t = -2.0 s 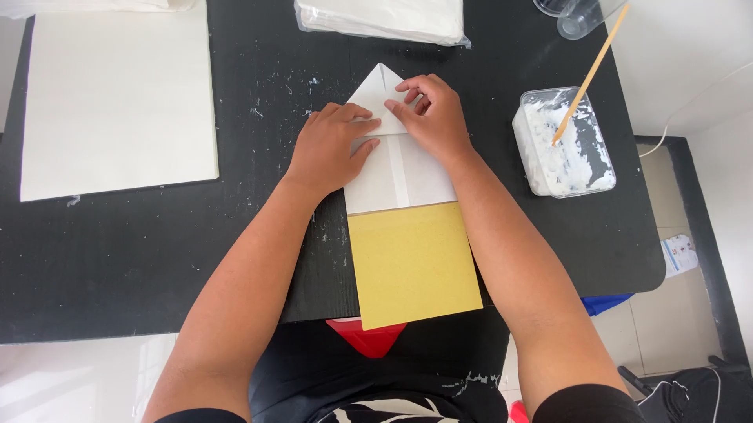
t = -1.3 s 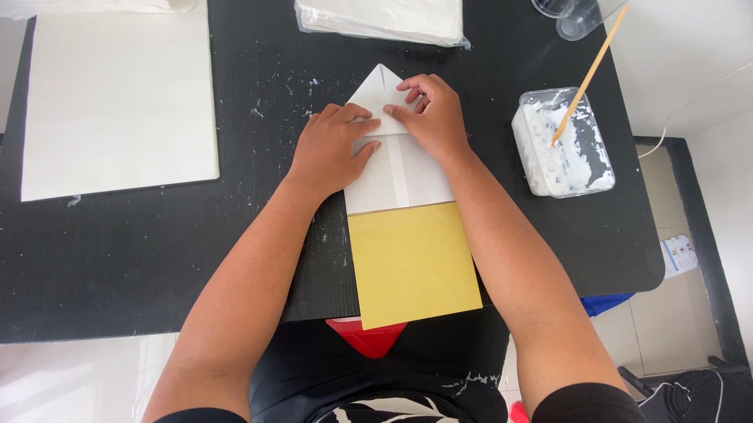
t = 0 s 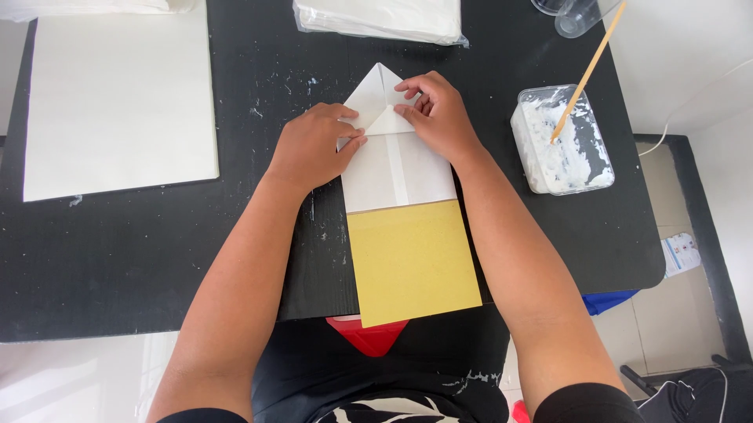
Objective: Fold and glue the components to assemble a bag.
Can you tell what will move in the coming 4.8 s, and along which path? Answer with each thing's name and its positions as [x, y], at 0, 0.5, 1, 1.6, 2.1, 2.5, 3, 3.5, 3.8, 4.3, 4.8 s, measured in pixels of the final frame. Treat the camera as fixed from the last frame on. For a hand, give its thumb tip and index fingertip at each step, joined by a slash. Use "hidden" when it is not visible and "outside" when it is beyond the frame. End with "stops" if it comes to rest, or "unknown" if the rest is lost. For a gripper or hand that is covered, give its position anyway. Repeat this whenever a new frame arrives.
white and yellow paper bag: [401, 201] [398, 204] [392, 218] [386, 253] [384, 251] [390, 250] [386, 250] [381, 256] [377, 259] [380, 250] [384, 246]
left hand: [360, 138]/[361, 139] [368, 138]/[354, 104] [371, 138]/[345, 101] [363, 134]/[353, 116] [359, 133]/[339, 102] [353, 140]/[347, 110] [343, 121]/[350, 107] [358, 138]/[357, 131] [359, 133]/[358, 132] [344, 134]/[342, 120] [350, 135]/[350, 125]
right hand: [396, 107]/[394, 92] [396, 124]/[414, 91] [380, 131]/[395, 78] [358, 174]/[350, 105] [354, 173]/[353, 97] [369, 175]/[365, 120] [363, 176]/[355, 101] [352, 181]/[362, 105] [347, 184]/[359, 111] [358, 173]/[365, 110] [368, 170]/[376, 130]

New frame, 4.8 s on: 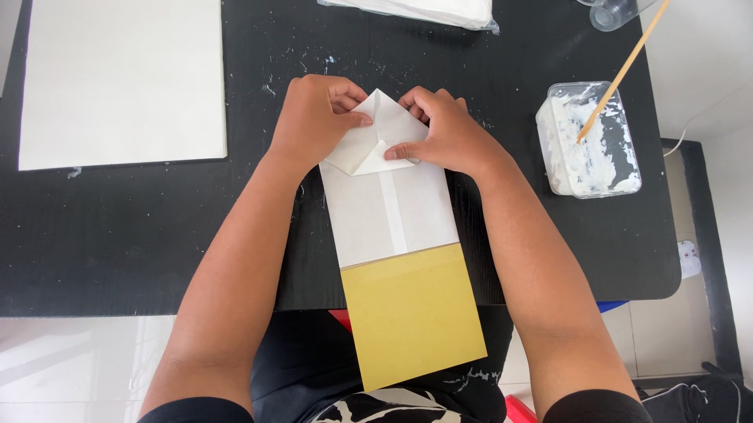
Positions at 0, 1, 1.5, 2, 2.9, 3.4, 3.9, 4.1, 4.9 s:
white and yellow paper bag: [397, 241] [405, 245] [405, 242] [406, 242] [407, 232] [405, 230] [406, 229] [406, 230] [410, 225]
left hand: [369, 121]/[370, 110] [385, 112]/[394, 100] [395, 113]/[396, 99] [398, 121]/[402, 101] [383, 95]/[371, 129] [383, 119]/[381, 106] [392, 127]/[380, 106] [390, 132]/[380, 101] [381, 105]/[376, 87]
right hand: [386, 160]/[397, 117] [386, 158]/[391, 106] [388, 151]/[393, 95] [389, 149]/[396, 92] [389, 140]/[397, 80] [389, 134]/[398, 79] [390, 126]/[394, 80] [393, 111]/[396, 78] [385, 114]/[398, 69]

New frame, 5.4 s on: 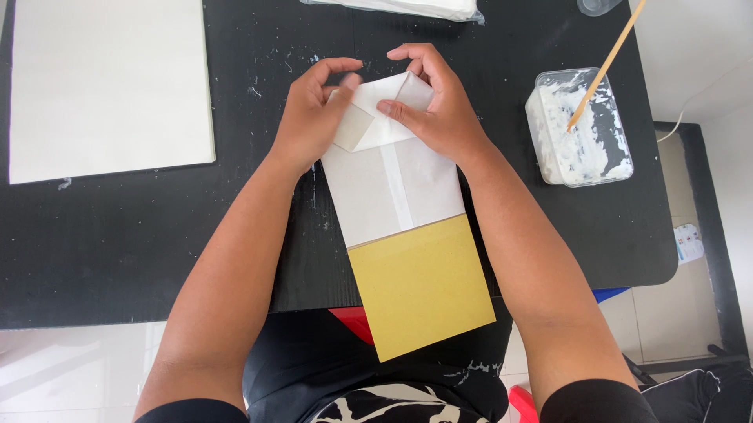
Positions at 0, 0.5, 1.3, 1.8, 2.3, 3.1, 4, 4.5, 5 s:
white and yellow paper bag: [402, 217] [401, 216] [400, 218] [418, 224] [421, 231] stops
wooden glue brush: [607, 65] [607, 65] [607, 65] [607, 65] [607, 65] [657, 76] [715, 76] [708, 72] [723, 71]
left hand: [354, 77]/[363, 70] [378, 104]/[369, 105] [364, 79]/[364, 101] [400, 128]/[385, 109] [404, 157]/[412, 153] [409, 163]/[411, 149] stops
right hand: [377, 102]/[390, 59] [381, 94]/[391, 57] [382, 95]/[395, 53] [447, 57]/[432, 96] [468, 91]/[482, 67] [719, 38]/[692, 59] outside/[735, 62] [734, 58]/[704, 54] outside/[728, 59]

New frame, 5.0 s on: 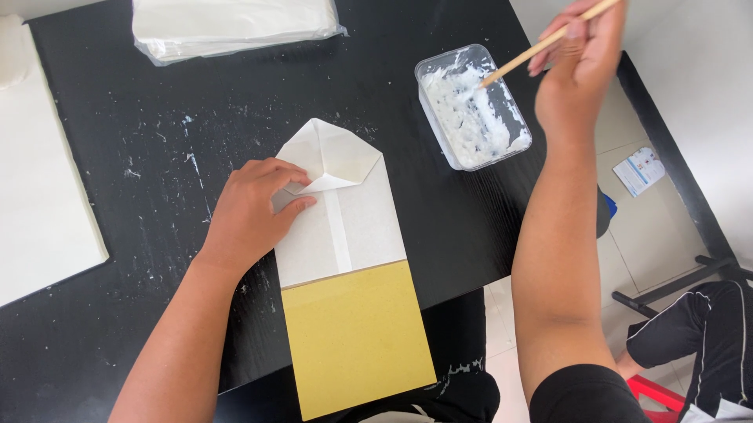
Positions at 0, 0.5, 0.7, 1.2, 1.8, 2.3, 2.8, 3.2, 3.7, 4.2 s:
wooden glue brush: [547, 42] [548, 47] [573, 39] [524, 43] [429, 83] [401, 109] [406, 109] [410, 118] [416, 132] [411, 146]
left hand: [308, 200]/[309, 185] [308, 201]/[309, 186] [309, 202]/[308, 187] [340, 210]/[344, 173] [347, 230]/[327, 216] [364, 247]/[336, 203] [370, 247]/[339, 207] [371, 251]/[339, 208] [368, 247]/[341, 217] [368, 245]/[340, 216]
right hand: [582, 15]/[564, 20] [585, 16]/[564, 17] [621, 12]/[602, 12] [548, 21]/[545, 23] [423, 82]/[427, 81] [388, 122]/[395, 112] [393, 122]/[400, 114] [394, 132]/[401, 121] [401, 146]/[401, 137] [395, 156]/[394, 152]

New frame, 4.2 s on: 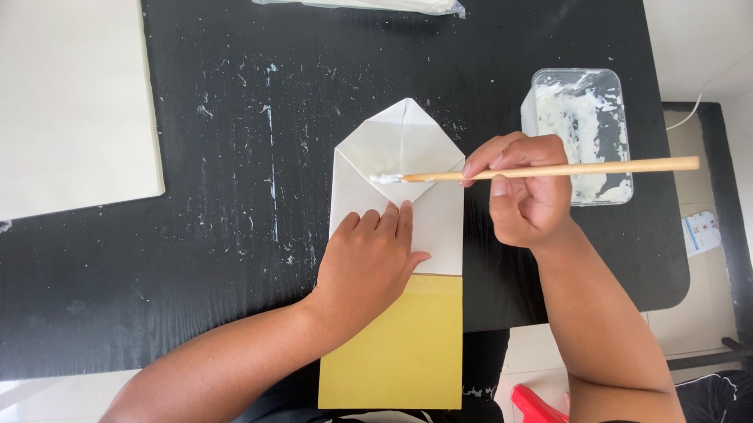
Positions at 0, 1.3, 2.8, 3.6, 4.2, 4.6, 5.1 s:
wooden glue brush: [537, 172] [572, 125] [544, 124] [555, 115] [591, 106] [589, 113] [611, 114]
left hand: [428, 254]/[403, 213] [350, 173]/[401, 183] [340, 174]/[399, 184] [344, 174]/[399, 185] stops
right hand: [497, 172]/[500, 167] [549, 120]/[562, 117] [515, 124]/[523, 123] [526, 110]/[540, 110] [551, 105]/[564, 104] [549, 109]/[563, 107] [606, 92]/[625, 85]

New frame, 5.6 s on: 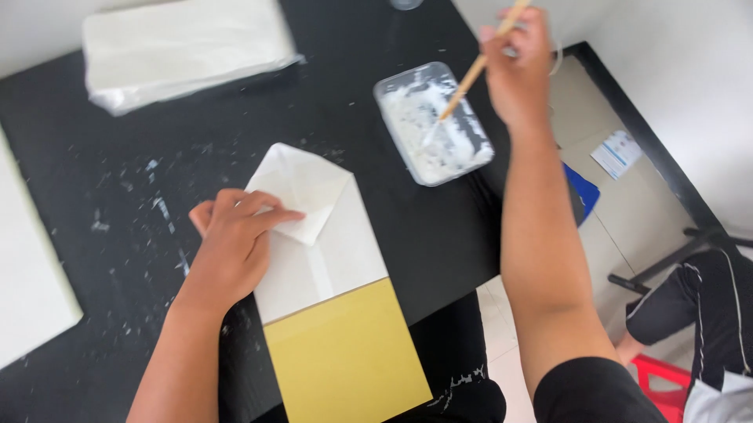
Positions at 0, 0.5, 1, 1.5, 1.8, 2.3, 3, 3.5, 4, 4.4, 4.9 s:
wooden glue brush: [480, 63] [436, 52] stops
left hand: [249, 228]/[302, 222] [246, 228]/[303, 212] [264, 251]/[283, 214] [276, 239]/[280, 208] [271, 226]/[275, 197] [272, 224]/[287, 206] [285, 235]/[283, 207] [292, 232]/[287, 214] [275, 234]/[269, 234] [295, 234]/[283, 210] [287, 234]/[273, 210]
right hand: [486, 29]/[502, 21] [471, 26]/[451, 35] [330, 230]/[286, 198] [319, 224]/[284, 187] [313, 214]/[287, 174] [312, 207]/[297, 192] [310, 214]/[305, 204] [316, 211]/[309, 204] [314, 215]/[308, 205] [317, 210]/[313, 205] [316, 213]/[299, 199]

